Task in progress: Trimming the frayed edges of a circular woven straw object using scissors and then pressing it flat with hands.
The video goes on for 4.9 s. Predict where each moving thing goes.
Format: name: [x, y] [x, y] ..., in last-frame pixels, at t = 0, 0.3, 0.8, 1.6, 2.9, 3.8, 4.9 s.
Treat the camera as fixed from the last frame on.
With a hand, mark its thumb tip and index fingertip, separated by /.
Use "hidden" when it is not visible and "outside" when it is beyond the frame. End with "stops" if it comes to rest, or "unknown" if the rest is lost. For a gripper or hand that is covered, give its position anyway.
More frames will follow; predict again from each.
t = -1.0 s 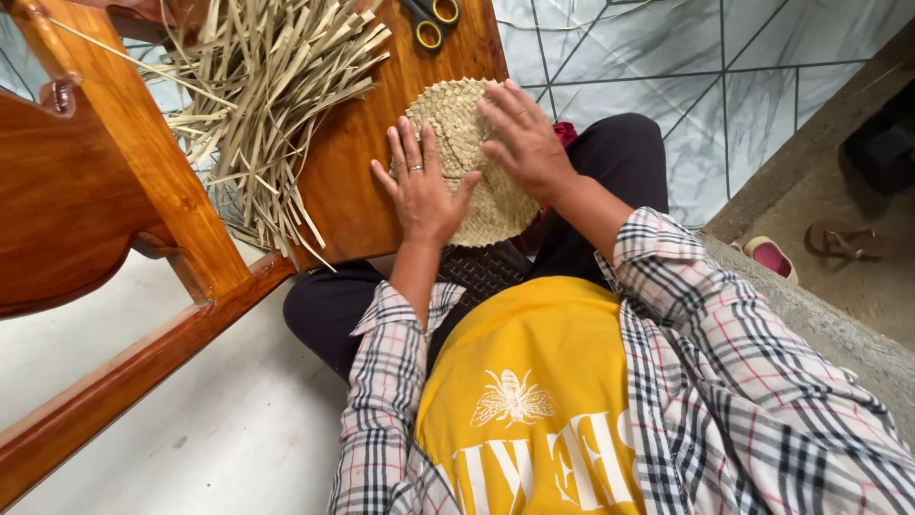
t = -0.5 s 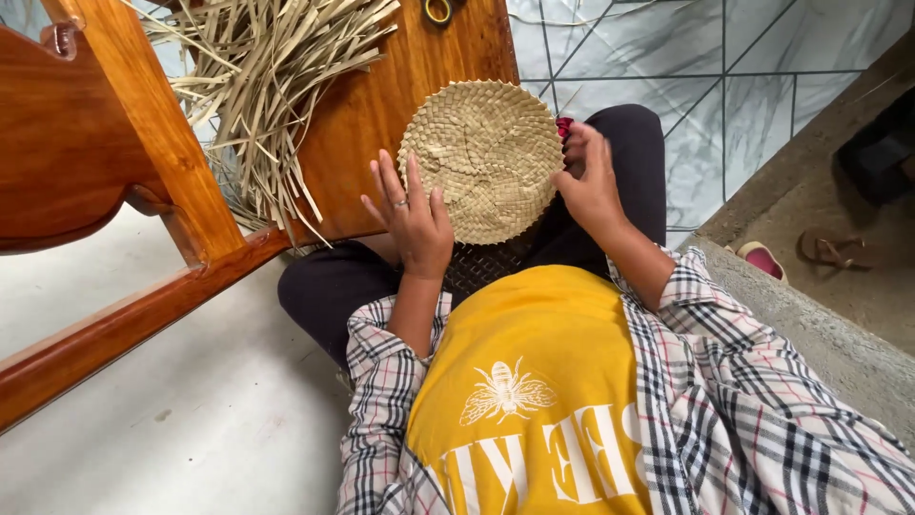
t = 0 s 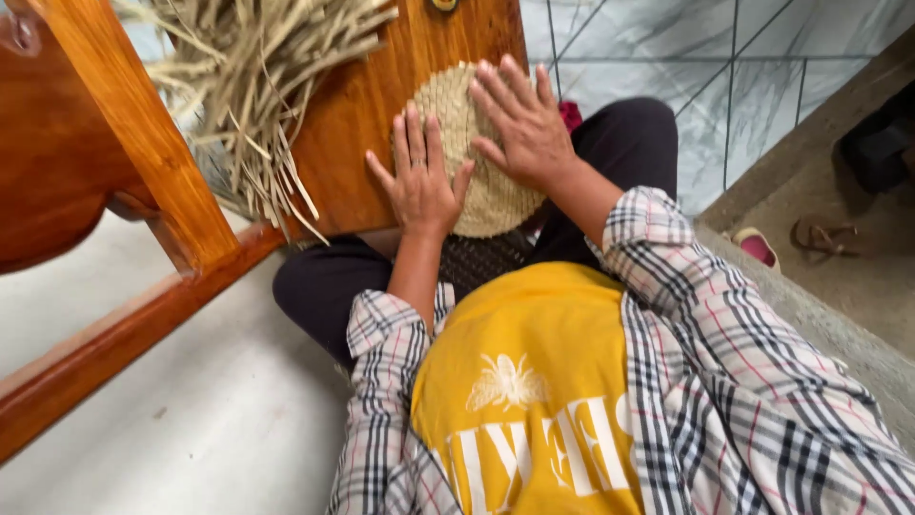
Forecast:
round woven straw mat: [470, 150] [461, 153] [417, 143] [434, 148] [392, 160] [402, 161] [406, 146]
left hand: [474, 162]/[433, 117] [446, 152]/[423, 107] [454, 155]/[407, 116] [461, 156]/[421, 111] [399, 214]/[370, 183] [396, 209]/[386, 182] [409, 196]/[396, 167]
right hand: [473, 138]/[475, 79] [471, 142]/[483, 92] [433, 151]/[426, 89] [589, 476]/[567, 498] outside [502, 513]/[486, 501] [524, 215]/[531, 171]

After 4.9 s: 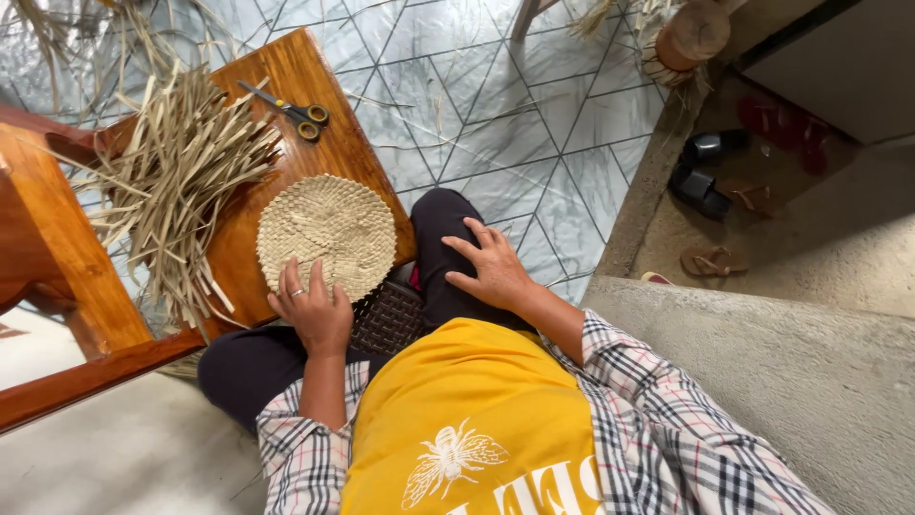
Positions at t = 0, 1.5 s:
left hand: [337, 287]/[319, 261] [340, 346]/[331, 352]
right hand: [448, 277]/[445, 238] [391, 213]/[386, 195]

